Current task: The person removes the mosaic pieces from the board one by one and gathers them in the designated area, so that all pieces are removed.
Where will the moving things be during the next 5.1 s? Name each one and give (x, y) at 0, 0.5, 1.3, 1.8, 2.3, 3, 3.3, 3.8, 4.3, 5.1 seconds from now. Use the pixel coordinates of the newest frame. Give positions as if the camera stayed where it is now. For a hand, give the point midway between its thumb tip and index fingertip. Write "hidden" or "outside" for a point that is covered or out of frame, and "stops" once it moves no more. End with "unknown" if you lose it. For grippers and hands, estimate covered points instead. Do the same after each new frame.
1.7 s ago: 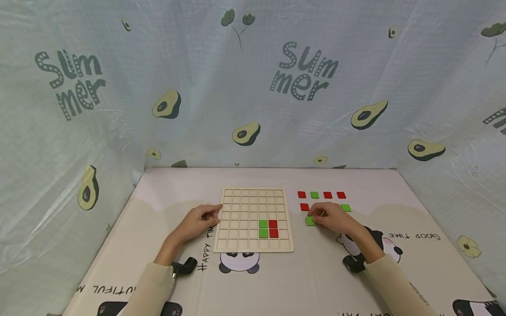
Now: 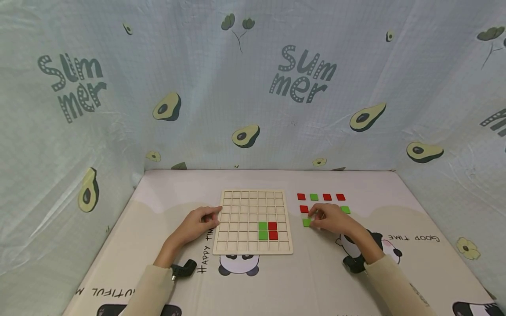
right hand: (307, 222) (303, 217) (279, 217) (264, 219) (259, 222) stops

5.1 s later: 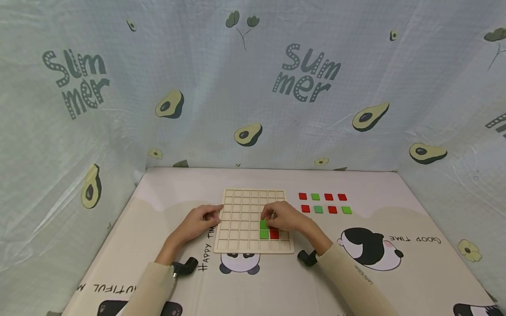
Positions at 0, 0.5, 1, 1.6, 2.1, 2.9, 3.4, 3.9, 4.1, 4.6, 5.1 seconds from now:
green square mosaic tile: (264, 225) (267, 222) (290, 220) (314, 223) (322, 223) stops
right hand: (261, 222) (265, 219) (287, 218) (313, 220) (320, 219) stops

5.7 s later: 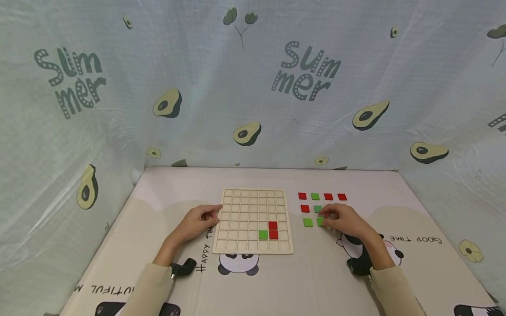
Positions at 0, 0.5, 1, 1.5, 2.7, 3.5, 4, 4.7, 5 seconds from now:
right hand: (317, 220) (309, 218) (302, 217) (288, 218) (259, 233) (259, 236) (258, 236) (258, 232) (262, 229)

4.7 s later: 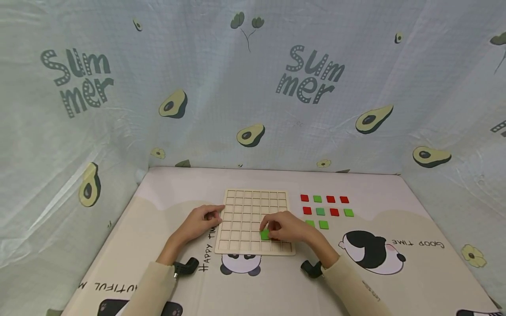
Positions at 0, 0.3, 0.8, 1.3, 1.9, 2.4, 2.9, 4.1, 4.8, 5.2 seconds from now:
green square mosaic tile: (265, 234) (268, 232) (284, 228) (299, 225) (319, 219) (333, 217) (340, 220) (339, 224) stops
right hand: (261, 233) (265, 230) (280, 227) (297, 223) (317, 218) (331, 215) (337, 218) (334, 226) stops

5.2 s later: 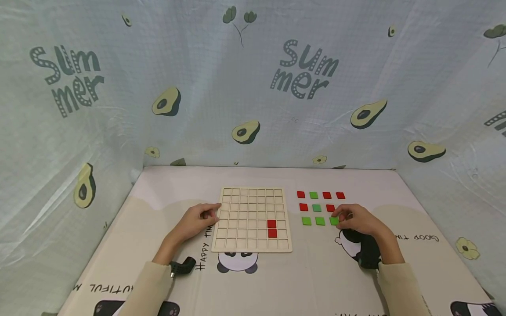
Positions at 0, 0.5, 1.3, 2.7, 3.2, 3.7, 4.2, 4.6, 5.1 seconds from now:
right hand: (330, 222) (330, 222) (330, 220) (302, 219) (290, 221) (278, 219) (269, 221) stops

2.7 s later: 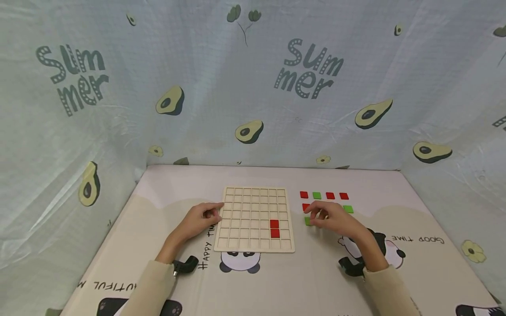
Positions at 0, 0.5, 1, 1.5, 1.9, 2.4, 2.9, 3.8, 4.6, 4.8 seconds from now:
red square mosaic tile: (274, 224) (274, 224) (274, 224) (274, 224) (274, 223) (274, 223) (275, 223) (274, 224) (284, 217) (292, 216)
right hand: (305, 219) (293, 221) (281, 219) (272, 221) (270, 223) (270, 223) (270, 223) (270, 223) (281, 215) (289, 213)

